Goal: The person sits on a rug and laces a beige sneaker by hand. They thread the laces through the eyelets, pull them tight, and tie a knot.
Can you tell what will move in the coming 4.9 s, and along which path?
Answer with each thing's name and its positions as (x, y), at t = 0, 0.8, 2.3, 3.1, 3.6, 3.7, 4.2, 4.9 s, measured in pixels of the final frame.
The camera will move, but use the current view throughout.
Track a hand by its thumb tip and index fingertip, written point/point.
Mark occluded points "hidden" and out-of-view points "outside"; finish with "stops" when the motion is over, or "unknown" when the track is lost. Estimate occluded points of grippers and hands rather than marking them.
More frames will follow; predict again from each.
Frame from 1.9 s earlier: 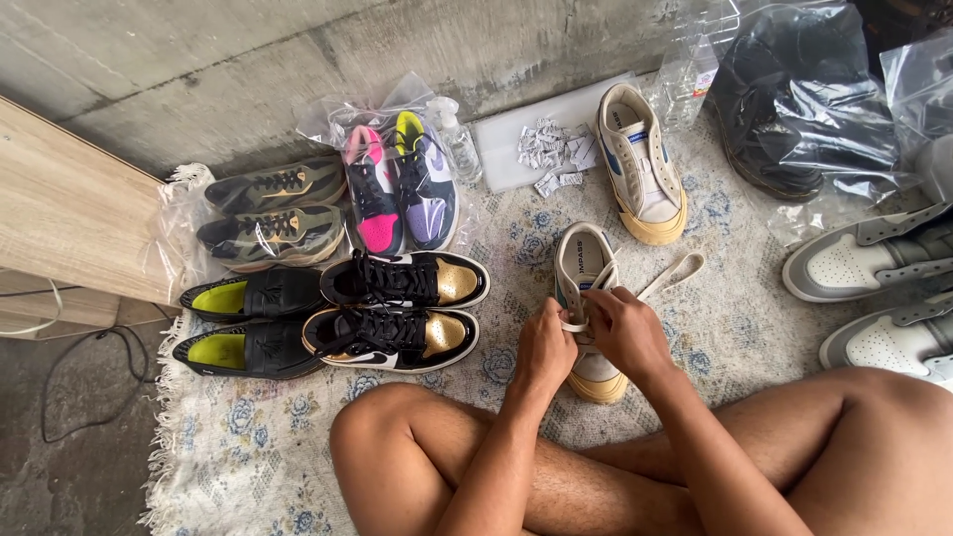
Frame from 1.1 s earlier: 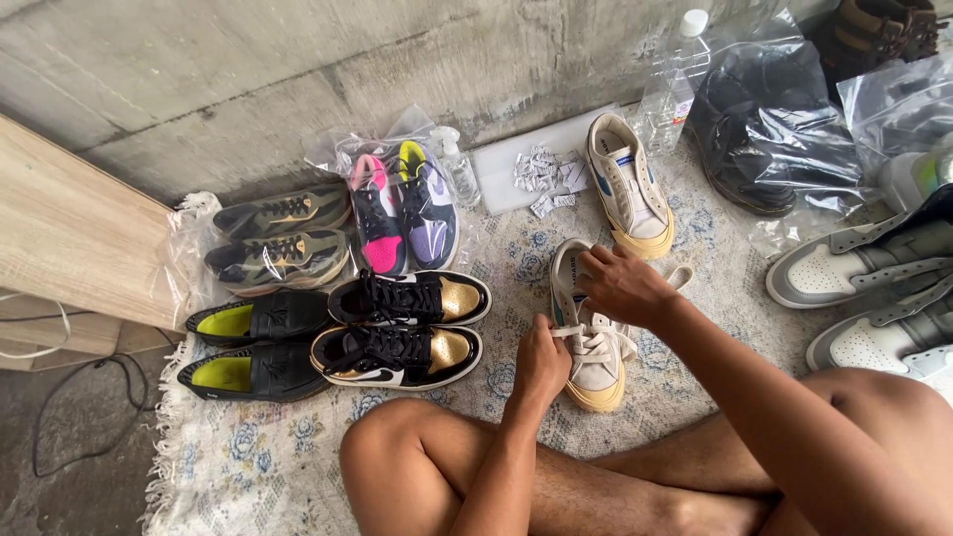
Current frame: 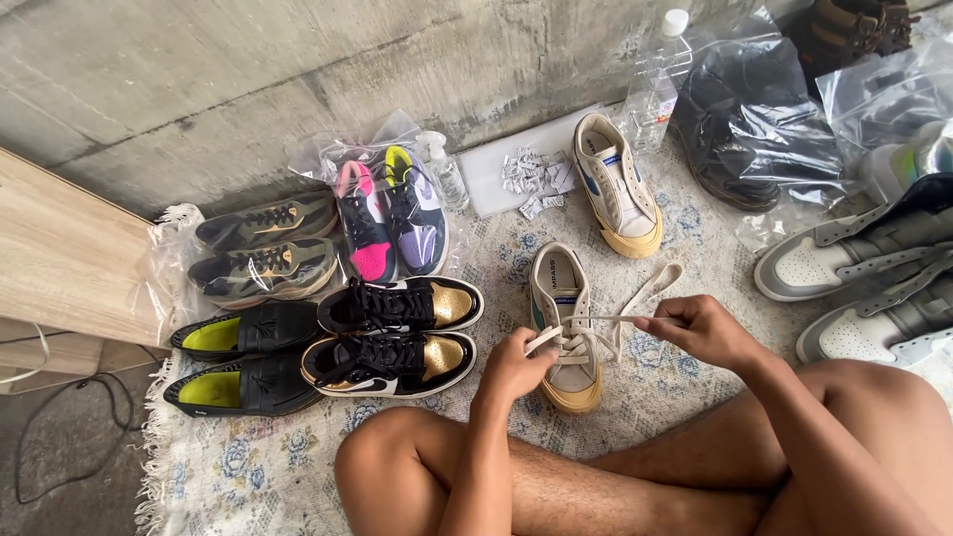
flat cream shoelace: (579, 329) (578, 336) (552, 339) stops
left hand: (559, 361)/(539, 345) (559, 337)/(552, 337) (507, 345)/(499, 345) (533, 338)/(527, 341) (499, 345)/(499, 344) (492, 347)/(493, 346) (538, 326)/(531, 322) (519, 335)/(516, 340)
right hand: (644, 329)/(663, 349) (588, 335)/(586, 323) (562, 327)/(568, 330) (574, 329)/(577, 329) stops

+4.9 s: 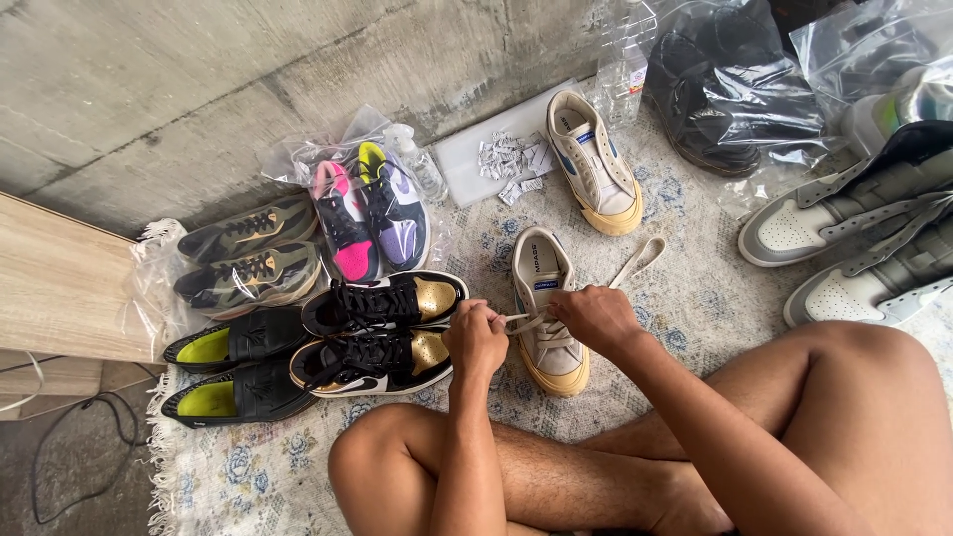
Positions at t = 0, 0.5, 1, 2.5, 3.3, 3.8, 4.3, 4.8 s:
flat cream shoelace: (538, 323) (536, 319) (529, 319) (549, 324) (549, 322) (565, 306) (554, 321) (551, 325)
left hand: (502, 322)/(500, 327) (491, 319)/(486, 330) (457, 312)/(457, 320) (433, 352)/(458, 340) (432, 364)/(441, 355) (531, 329)/(518, 316) (543, 321)/(539, 314) (537, 324)/(535, 322)
right hand: (555, 311)/(559, 311) (554, 309)/(555, 309) (560, 314)/(554, 305) (564, 335)/(581, 307) (582, 287)/(597, 315) (629, 252)/(649, 248) (558, 319)/(565, 303) (560, 318)/(562, 311)

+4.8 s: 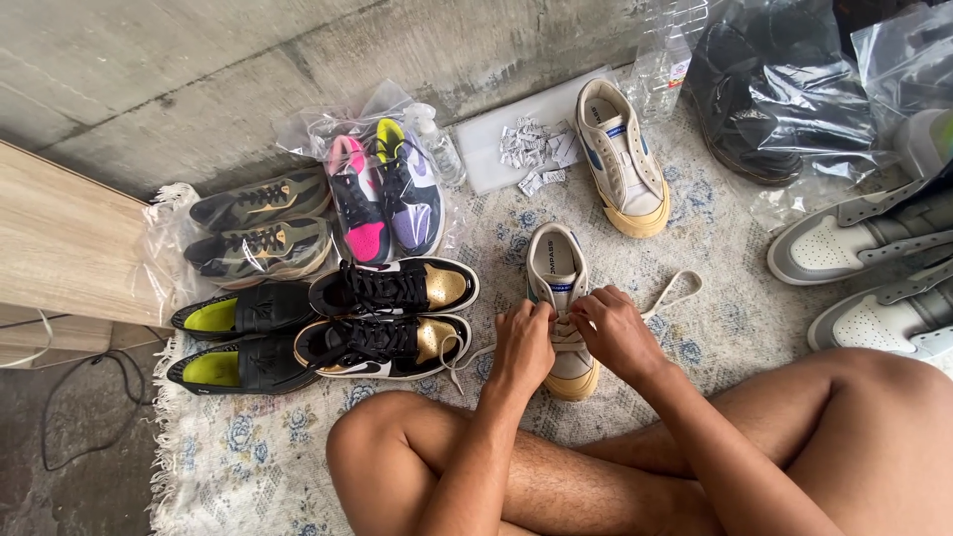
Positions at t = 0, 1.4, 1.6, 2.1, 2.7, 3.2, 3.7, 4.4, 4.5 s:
right hand: (576, 321)/(578, 315) (569, 320)/(579, 331) (568, 327)/(578, 341) (563, 324)/(575, 336) (565, 321)/(573, 326) (562, 310)/(572, 315) (578, 318)/(577, 312) (568, 341)/(570, 341) (566, 343)/(570, 344)

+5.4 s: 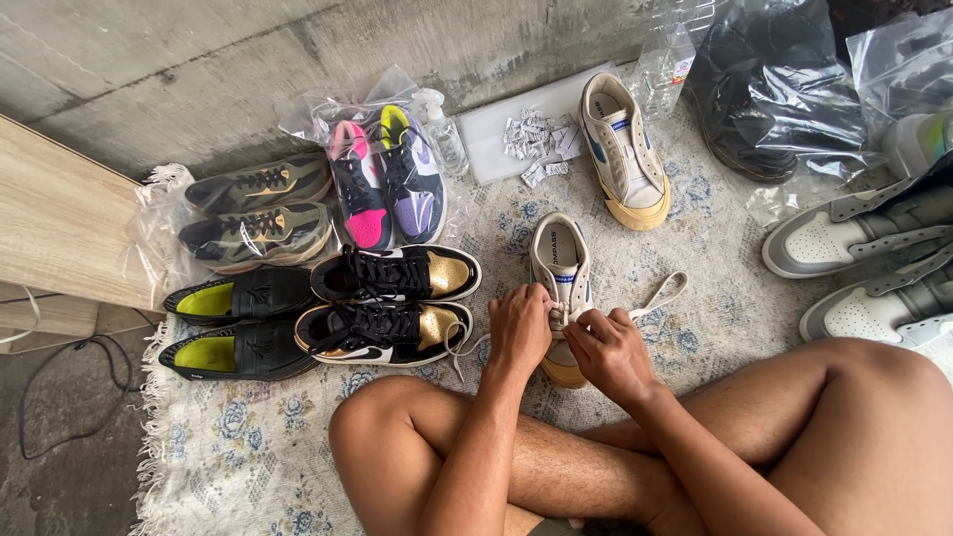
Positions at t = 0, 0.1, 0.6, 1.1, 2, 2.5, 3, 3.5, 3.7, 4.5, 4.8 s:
flat cream shoelace: (561, 319) (561, 320) (568, 323) (572, 320) (575, 309) (582, 318) (601, 293) (608, 296) (607, 281) (604, 241) (602, 232)
left hand: (549, 304)/(544, 306) (549, 304)/(544, 305) (552, 315)/(547, 320) (552, 312)/(543, 318) (553, 271)/(562, 297) (553, 208)/(563, 248) (621, 116)/(642, 124) (633, 116)/(633, 106) (597, 83)/(622, 99) (630, 63)/(591, 1) (639, 45)/outside
right hand: (568, 330)/(571, 335) (568, 328)/(571, 334) (589, 305)/(588, 309) (602, 297)/(607, 296) (601, 268)/(604, 305) (629, 199)/(629, 251) (653, 126)/(634, 183) (715, 44)/(693, 108) (693, 26)/(663, 90) (609, 86)/(641, 35) (601, 85)/(649, 7)

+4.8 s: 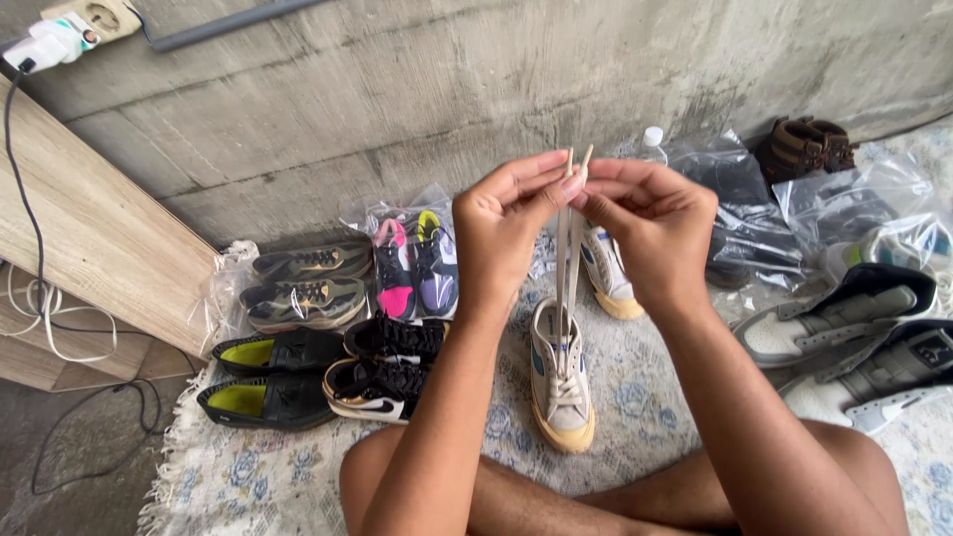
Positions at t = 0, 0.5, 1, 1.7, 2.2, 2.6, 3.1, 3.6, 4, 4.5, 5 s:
left hand: (581, 177)/(561, 150) (570, 185)/(561, 156) (567, 188)/(556, 161) (563, 189)/(553, 161) (566, 188)/(559, 159) (577, 189)/(570, 160) (573, 189)/(566, 161) (581, 194)/(574, 167) (582, 193)/(575, 167) (588, 193)/(578, 168) (594, 202)/(586, 175)
right hand: (567, 196)/(592, 162) (566, 216)/(570, 200) (553, 319)/(555, 325) (555, 390)/(562, 383) (570, 376)/(567, 376) (566, 374)/(556, 376) (570, 364)/(557, 376) (572, 351)/(567, 333) (568, 317)/(549, 318) (569, 275)/(555, 277) (577, 230)/(571, 252)

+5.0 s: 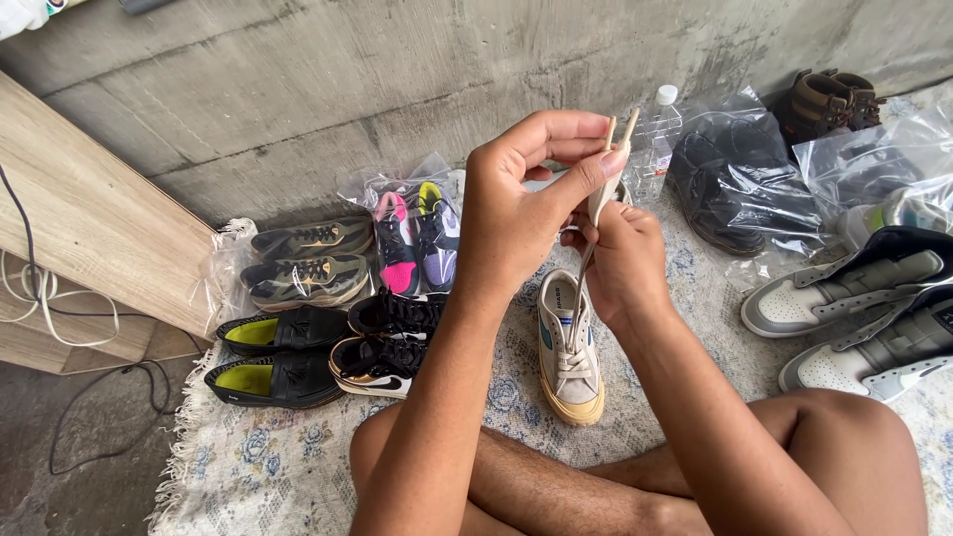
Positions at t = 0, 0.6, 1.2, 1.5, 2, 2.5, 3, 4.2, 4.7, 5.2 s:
beige sneaker with yellow toe cap: (569, 348) (569, 348) (569, 348) (569, 348) (569, 348) (569, 348) (569, 348) (569, 348) (583, 297) (572, 297)
flat cream shoelace: (590, 246) (597, 246) (606, 243) (601, 264) (590, 274) (599, 288) (606, 309) (583, 378) (574, 362) (575, 358)
left hand: (617, 166)/(608, 134) (545, 220)/(544, 172) (611, 270)/(613, 259) (599, 313)/(599, 304) (580, 348)/(575, 347) (574, 347)/(572, 345) (593, 375)/(590, 376) (591, 413)/(578, 402) (572, 361)/(561, 366) (567, 360)/(559, 366)
right hand: (591, 199)/(584, 222) (602, 130)/(594, 156) (617, 98)/(641, 178) (631, 115)/(609, 117) (617, 119)/(594, 118) (652, 131)/(634, 136) (618, 166)/(644, 222) (595, 362)/(605, 371) (581, 370)/(585, 375) (582, 370)/(573, 372)

